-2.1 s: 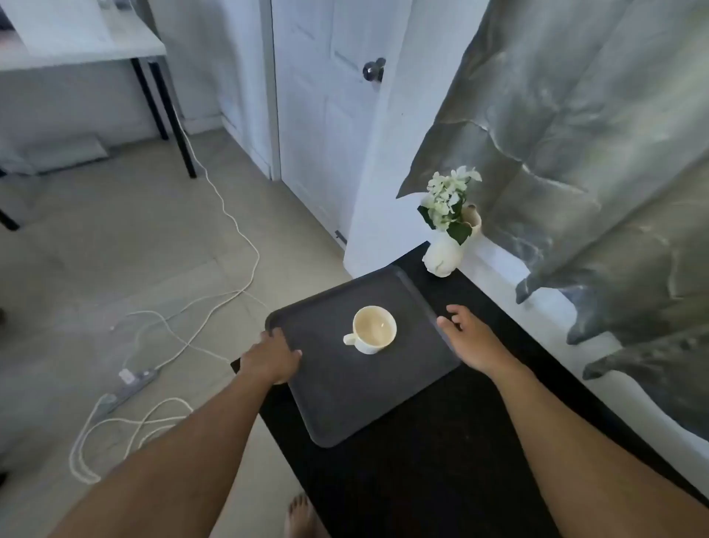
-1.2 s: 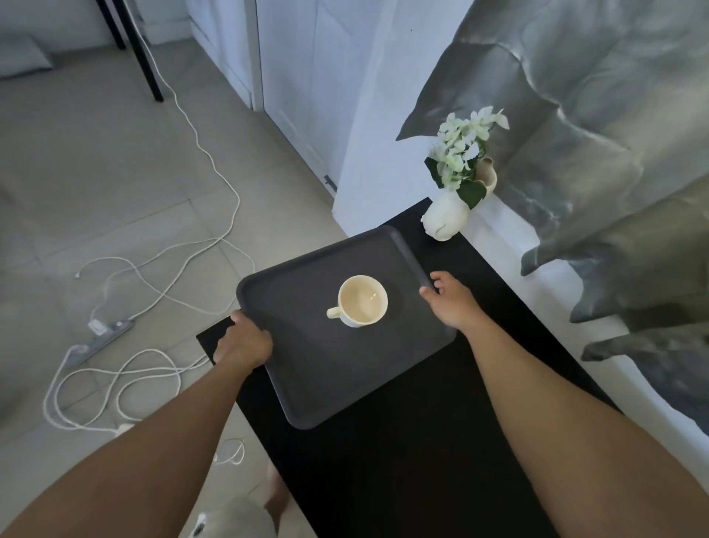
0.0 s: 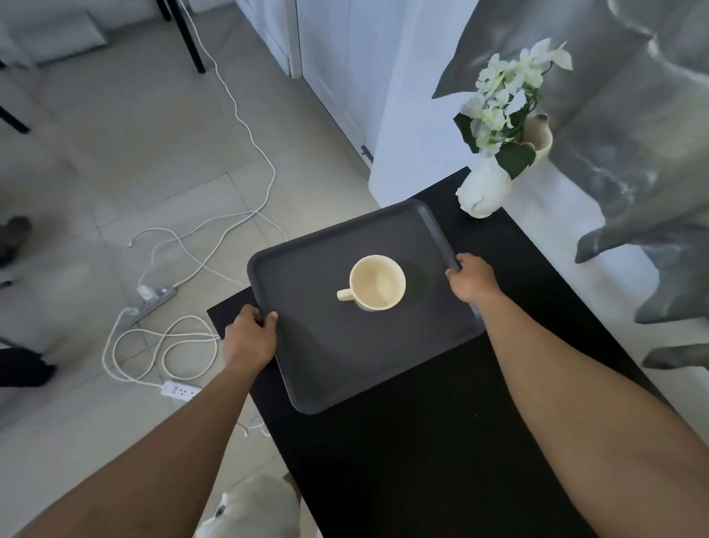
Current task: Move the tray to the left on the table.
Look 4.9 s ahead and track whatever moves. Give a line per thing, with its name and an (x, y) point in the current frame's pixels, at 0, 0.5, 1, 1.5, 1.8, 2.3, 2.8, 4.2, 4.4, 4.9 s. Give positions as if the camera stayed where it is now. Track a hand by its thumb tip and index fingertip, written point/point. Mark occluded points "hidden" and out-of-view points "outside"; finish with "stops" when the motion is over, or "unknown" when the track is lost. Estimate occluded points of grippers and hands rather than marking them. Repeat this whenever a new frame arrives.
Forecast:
dark gray tray: (362, 303) (368, 317) (377, 324) (423, 340) (461, 351) (522, 374) (530, 353) (521, 333) stops
cream mug: (377, 283) (379, 297) (387, 304) (441, 324) (485, 339) (547, 371) (559, 354) (539, 329) stops
left hand: (273, 311)/(265, 323) (265, 314)/(261, 320) (269, 305)/(265, 306) (319, 290)/(317, 286) (366, 279)/(366, 275) (452, 282)/(453, 277) (478, 261)/(477, 253) (467, 247)/(470, 242) (466, 248)/(469, 242) (497, 252)/(491, 245)
right hand: (450, 270)/(461, 254) (466, 287)/(465, 282) (483, 312)/(483, 303) (547, 365)/(540, 358) (588, 409)/(577, 404) (621, 467)/(606, 475) (617, 454)/(605, 456) (595, 426)/(599, 428) (598, 426)/(603, 428) (641, 427)/(620, 426)

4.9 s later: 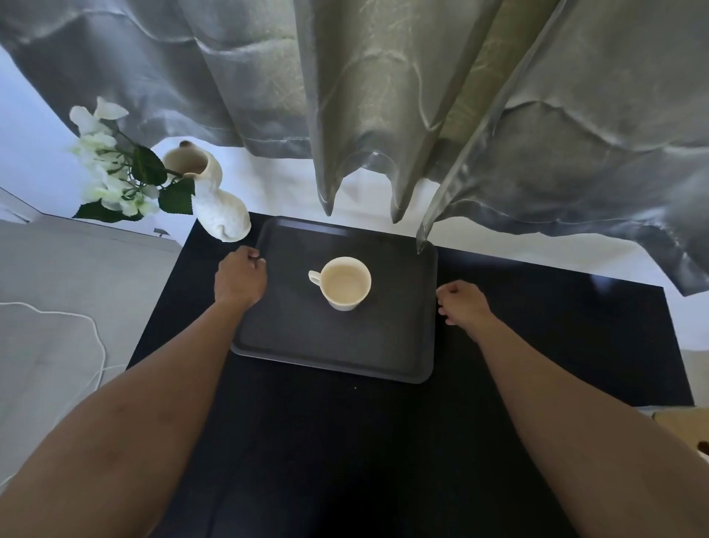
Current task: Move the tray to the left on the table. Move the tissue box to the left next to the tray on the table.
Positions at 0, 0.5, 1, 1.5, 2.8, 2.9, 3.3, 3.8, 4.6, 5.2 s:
white tissue box with wooden lid: (689, 437) (689, 437) (689, 437) (689, 437) (659, 482) (659, 482) (654, 485) (643, 452) (564, 380) (539, 328)
left hand: (258, 261)/(257, 256) (282, 256)/(282, 268) (382, 275)/(377, 284) (598, 328)/(584, 336) (701, 448)/(650, 414) (696, 448)/(641, 416) (697, 456)/(625, 425) (682, 435)/(617, 413) (577, 369)/(531, 370) (550, 305)/(509, 323)
right hand: (443, 293)/(438, 302) (453, 298)/(447, 307) (536, 331)/(524, 342) outside outside outside outside outside (684, 409)/(656, 409) (634, 330)/(614, 338)

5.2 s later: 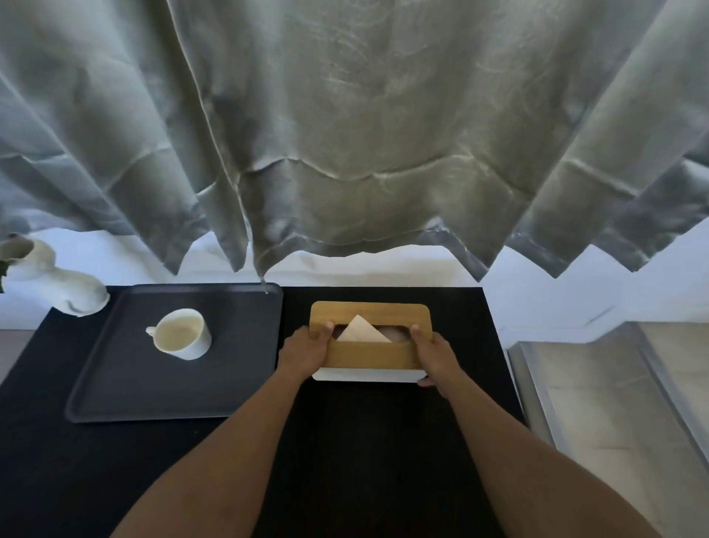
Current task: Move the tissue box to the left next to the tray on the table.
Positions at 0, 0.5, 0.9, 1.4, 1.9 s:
white tissue box with wooden lid: (370, 341) (363, 308) (365, 295) (363, 288) (362, 288)
left hand: (332, 315)/(324, 340) (327, 291)/(314, 311) (327, 278)/(316, 298) (327, 272)/(316, 291) (322, 272)/(311, 292)
right hand: (414, 324)/(418, 336) (401, 290)/(405, 306) (400, 278)/(404, 294) (399, 272)/(401, 288) (415, 277)/(415, 290)

